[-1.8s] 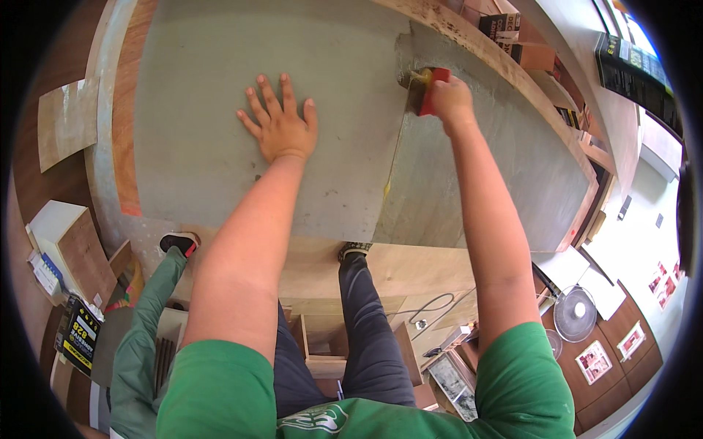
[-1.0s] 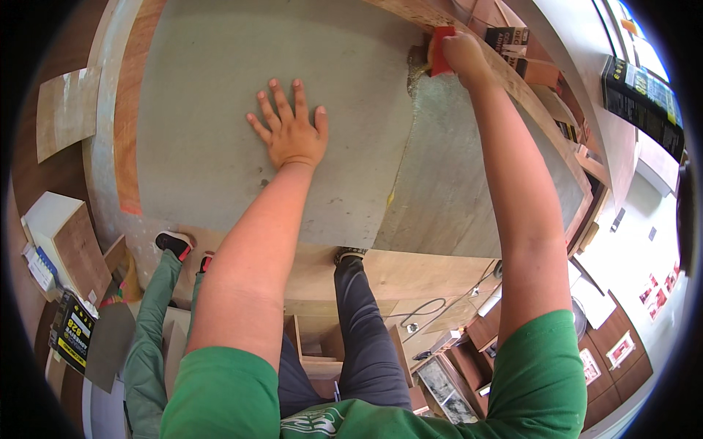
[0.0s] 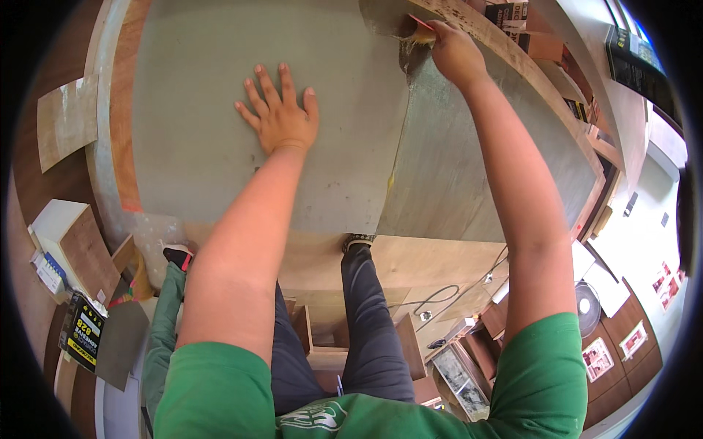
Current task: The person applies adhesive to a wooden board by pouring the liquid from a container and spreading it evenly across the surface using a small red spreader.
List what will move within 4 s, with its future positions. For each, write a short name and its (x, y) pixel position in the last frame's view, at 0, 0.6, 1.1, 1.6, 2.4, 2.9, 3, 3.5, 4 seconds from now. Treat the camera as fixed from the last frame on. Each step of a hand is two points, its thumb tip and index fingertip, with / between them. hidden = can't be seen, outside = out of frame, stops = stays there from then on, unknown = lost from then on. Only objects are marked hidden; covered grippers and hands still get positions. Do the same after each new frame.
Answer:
small red spreader: (423, 25) (392, 117) (362, 251) (401, 96) (412, 45) (385, 107) (379, 120) (353, 183) (369, 223)
right hand: (435, 39)/(428, 23) (412, 134)/(398, 115) (375, 268)/(368, 248) (408, 118)/(405, 95) (410, 40)/(407, 40) (381, 13)/(378, 10) (369, 36)/(363, 31) (369, 204)/(361, 185) (377, 239)/(370, 221)

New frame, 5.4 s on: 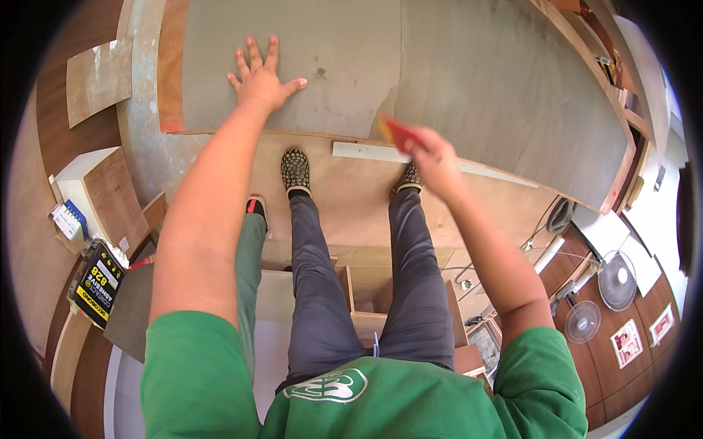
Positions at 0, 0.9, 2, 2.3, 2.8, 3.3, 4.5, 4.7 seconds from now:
small red spreader: (403, 137) (400, 48) outside outside outside outside outside (390, 16)
right hand: (406, 141)/(397, 129) (416, 59)/(407, 50) outside outside outside outside outside (410, 28)/(395, 21)

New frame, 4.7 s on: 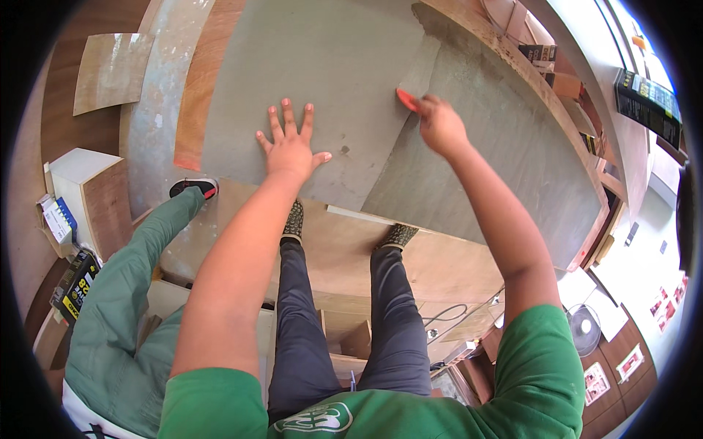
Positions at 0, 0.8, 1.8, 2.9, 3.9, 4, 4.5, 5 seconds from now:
small red spreader: (410, 101) (432, 43) (420, 48) (373, 163) (388, 195) (423, 176) (338, 221) (356, 215)
right hand: (425, 117)/(413, 107) (436, 47)/(432, 38) (430, 55)/(424, 44) (388, 183)/(379, 166) (392, 214)/(395, 197) (413, 193)/(418, 180) (353, 232)/(349, 216) (372, 229)/(366, 209)

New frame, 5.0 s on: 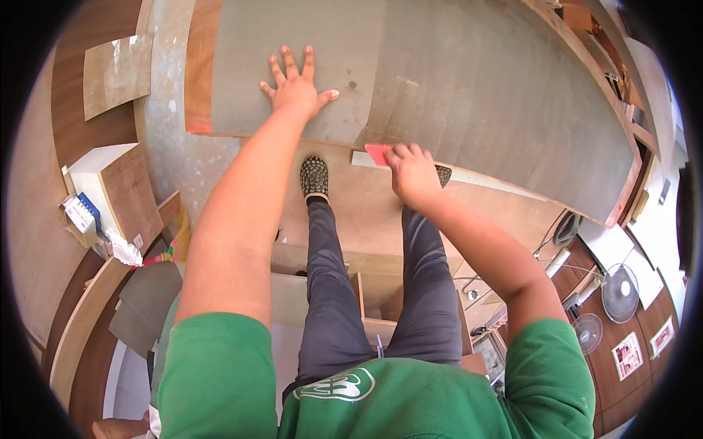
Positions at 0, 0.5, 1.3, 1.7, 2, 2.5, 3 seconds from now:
small red spreader: (379, 155) (406, 94) (542, 153) (370, 147) (443, 197) (495, 247) (558, 72)
right hand: (398, 168)/(389, 147) (418, 110)/(410, 108) (535, 156)/(534, 152) (382, 164)/(382, 160) (445, 208)/(441, 197) (495, 249)/(492, 241) (557, 81)/(554, 79)

